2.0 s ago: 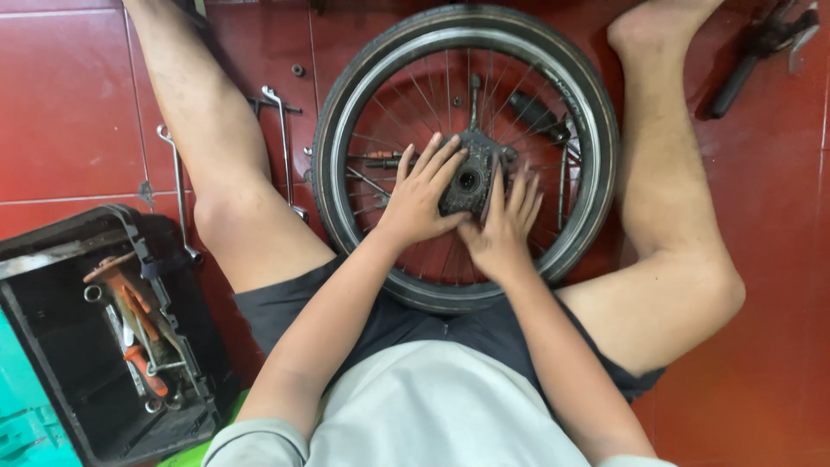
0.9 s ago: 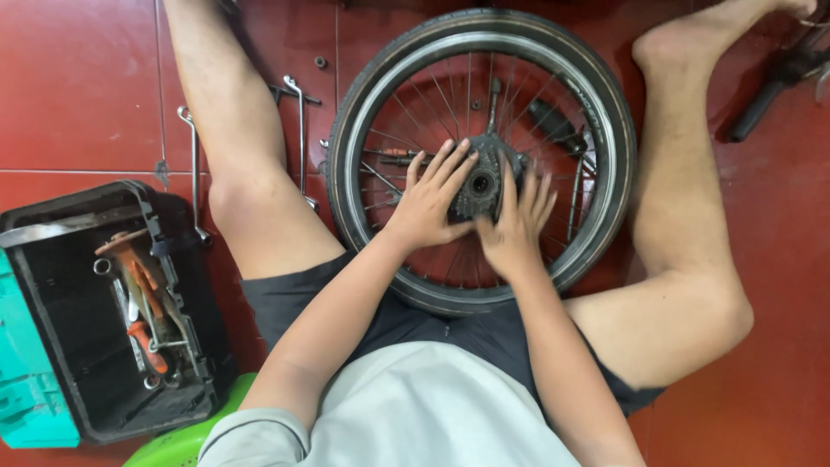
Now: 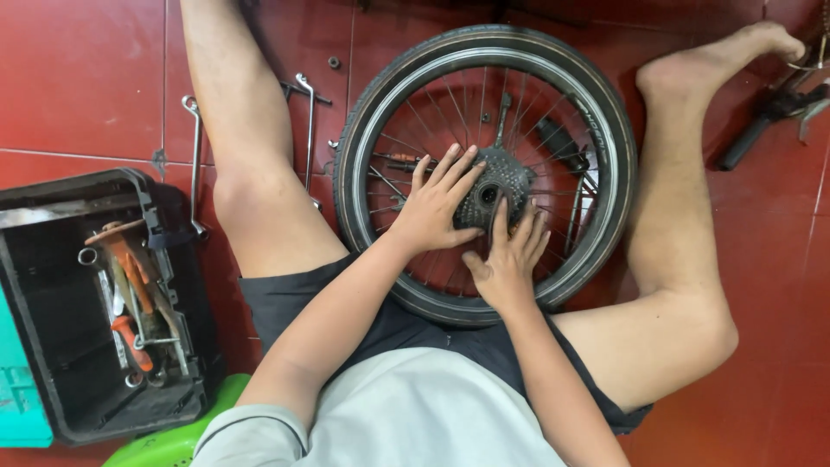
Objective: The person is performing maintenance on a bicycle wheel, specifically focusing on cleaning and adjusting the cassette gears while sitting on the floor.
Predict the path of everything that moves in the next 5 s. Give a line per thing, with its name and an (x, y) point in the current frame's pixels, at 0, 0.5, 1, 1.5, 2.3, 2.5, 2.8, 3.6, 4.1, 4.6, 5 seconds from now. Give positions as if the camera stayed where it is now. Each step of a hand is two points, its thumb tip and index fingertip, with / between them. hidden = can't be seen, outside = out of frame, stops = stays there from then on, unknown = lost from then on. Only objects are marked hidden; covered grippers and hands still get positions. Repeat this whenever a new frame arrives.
thin brown metal strip: hidden hidden hidden hidden (514, 197) (507, 215) (512, 202) (511, 213) (503, 215) (516, 194) (514, 187)
right hand: (458, 255)/(502, 201) (460, 226)/(507, 175) (441, 259)/(472, 193) (442, 264)/(471, 196) (484, 214)/(525, 181) (467, 244)/(515, 200) (467, 224)/(521, 180) (469, 240)/(519, 194) (468, 235)/(515, 193) (485, 212)/(527, 172) (483, 208)/(523, 168)

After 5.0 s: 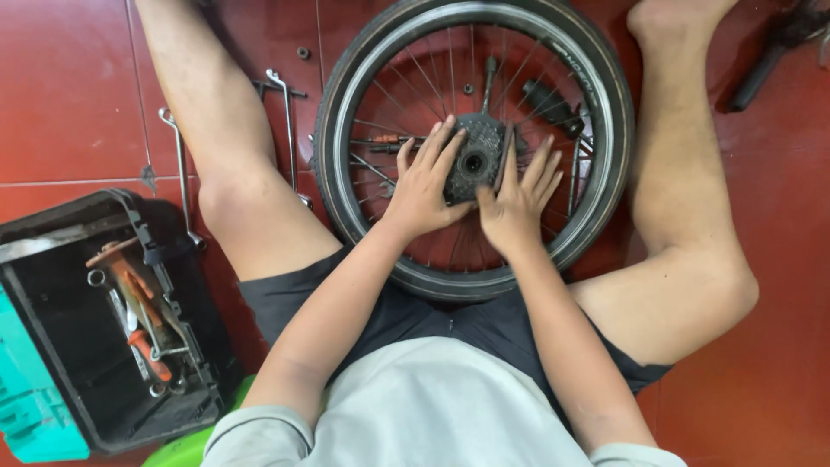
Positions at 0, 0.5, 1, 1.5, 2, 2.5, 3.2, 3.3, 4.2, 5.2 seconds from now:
thin brown metal strip: (503, 157) (503, 173) (492, 192) (488, 191) (502, 165) (500, 164) (485, 187) (496, 169) (488, 174) (502, 161)
right hand: (472, 183)/(511, 136) (471, 206)/(511, 151) (461, 228)/(498, 176) (459, 225)/(496, 172) (472, 193)/(510, 141) (467, 189)/(508, 139) (451, 220)/(495, 168) (465, 194)/(505, 144) (438, 212)/(495, 149) (496, 166)/(509, 145)

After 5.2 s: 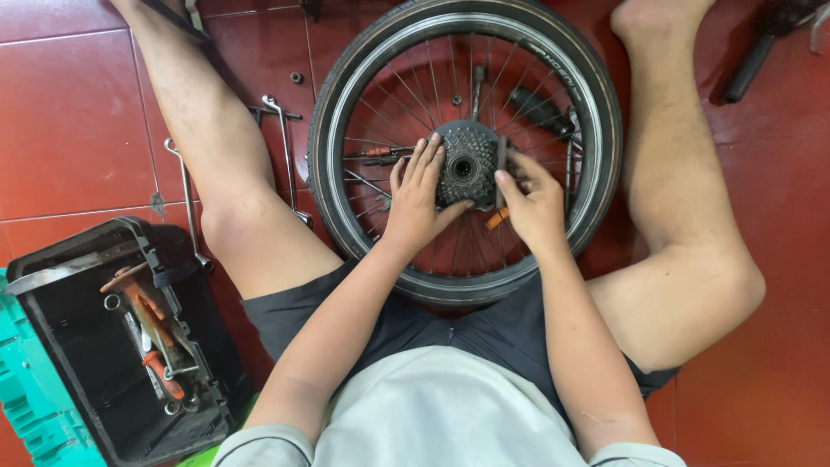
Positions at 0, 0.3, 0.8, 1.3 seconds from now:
right hand: (494, 175)/(507, 153) (495, 171)/(509, 157) (498, 157)/(502, 163) (502, 169)/(508, 172)

